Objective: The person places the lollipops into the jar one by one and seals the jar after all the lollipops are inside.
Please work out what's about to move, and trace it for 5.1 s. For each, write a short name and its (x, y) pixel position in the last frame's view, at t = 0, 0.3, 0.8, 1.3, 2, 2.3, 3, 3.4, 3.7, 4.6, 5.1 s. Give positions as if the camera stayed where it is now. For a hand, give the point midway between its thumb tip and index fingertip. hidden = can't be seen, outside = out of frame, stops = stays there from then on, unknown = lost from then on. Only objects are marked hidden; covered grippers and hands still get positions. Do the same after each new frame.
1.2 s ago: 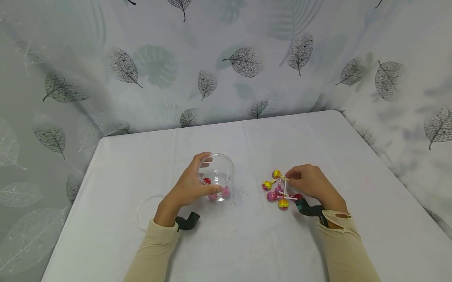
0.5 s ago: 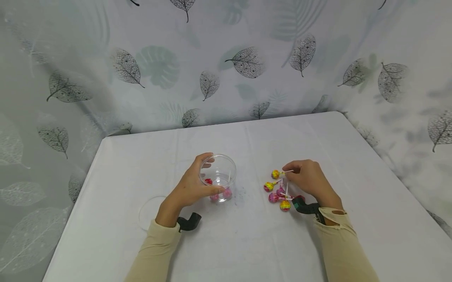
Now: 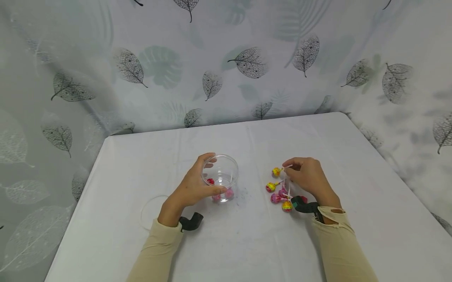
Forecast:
yellow lollipop: (276, 172) (274, 169) (272, 164) (270, 160) (266, 155) (264, 154) (258, 152) (254, 153) (250, 153) (239, 158) (235, 162)
right hand: (286, 168) (285, 166) (283, 161) (282, 157) (279, 152) (278, 151) (273, 150) (269, 150) (266, 151) (255, 157) (250, 160)

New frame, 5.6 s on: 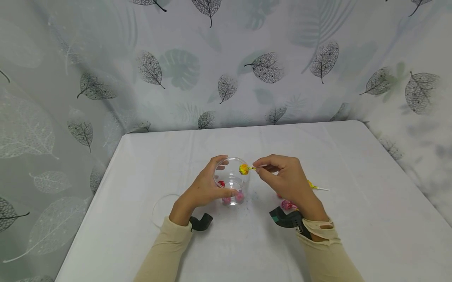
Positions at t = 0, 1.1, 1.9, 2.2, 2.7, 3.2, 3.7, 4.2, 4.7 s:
yellow lollipop: (244, 169) (242, 174) (240, 176) (240, 177) (240, 180) (232, 183) stops
right hand: (259, 168) (252, 172) stops

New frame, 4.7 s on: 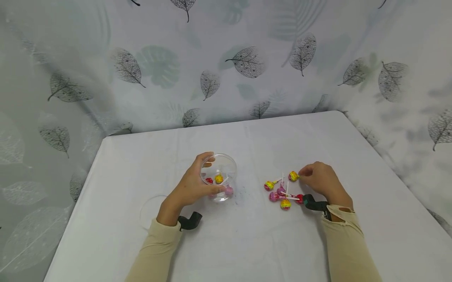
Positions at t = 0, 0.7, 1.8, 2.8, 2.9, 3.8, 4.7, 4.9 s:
yellow lollipop: (293, 176) (292, 172) (286, 159) (274, 154) (273, 153) (261, 152) (250, 155) (248, 155)
right hand: (302, 177) (302, 174) (295, 157) (284, 151) (283, 151) (272, 150) (262, 152) (260, 152)

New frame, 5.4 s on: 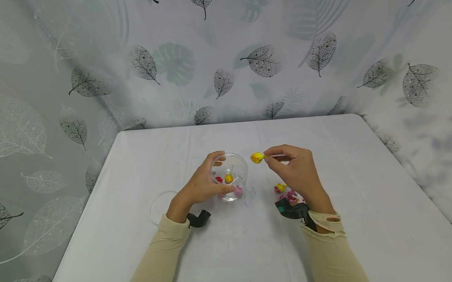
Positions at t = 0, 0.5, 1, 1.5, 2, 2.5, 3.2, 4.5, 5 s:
yellow lollipop: (256, 157) (251, 160) (247, 162) (243, 165) (241, 167) (240, 168) (233, 174) stops
right hand: (268, 156) (261, 158) (257, 161) (253, 164) (251, 165) (249, 166) (258, 161) (300, 185) (300, 188)

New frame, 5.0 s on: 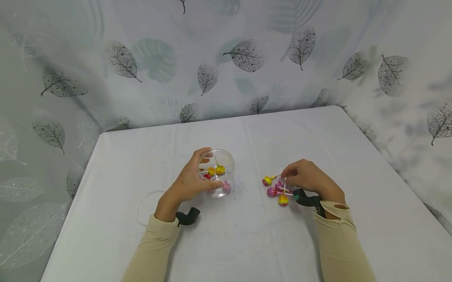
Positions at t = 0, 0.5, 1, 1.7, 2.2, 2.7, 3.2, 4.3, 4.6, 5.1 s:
yellow lollipop: (283, 201) (281, 200) (269, 184) (266, 170) (261, 163) (260, 158) (256, 155) (245, 156) (241, 156) (235, 158)
right hand: (286, 180) (285, 180) (283, 171) (284, 158) (282, 151) (281, 147) (278, 144) (267, 146) (264, 147) (257, 149)

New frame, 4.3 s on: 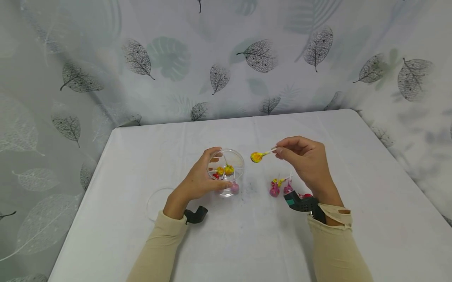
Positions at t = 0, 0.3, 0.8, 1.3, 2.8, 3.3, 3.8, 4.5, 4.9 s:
yellow lollipop: (256, 157) (252, 157) (246, 159) (240, 161) (233, 168) (233, 170) (234, 172) (237, 176) (237, 176)
right hand: (280, 148) (276, 149) (269, 151) (264, 153) (251, 160) (249, 162) (247, 163) (267, 157) (278, 169)

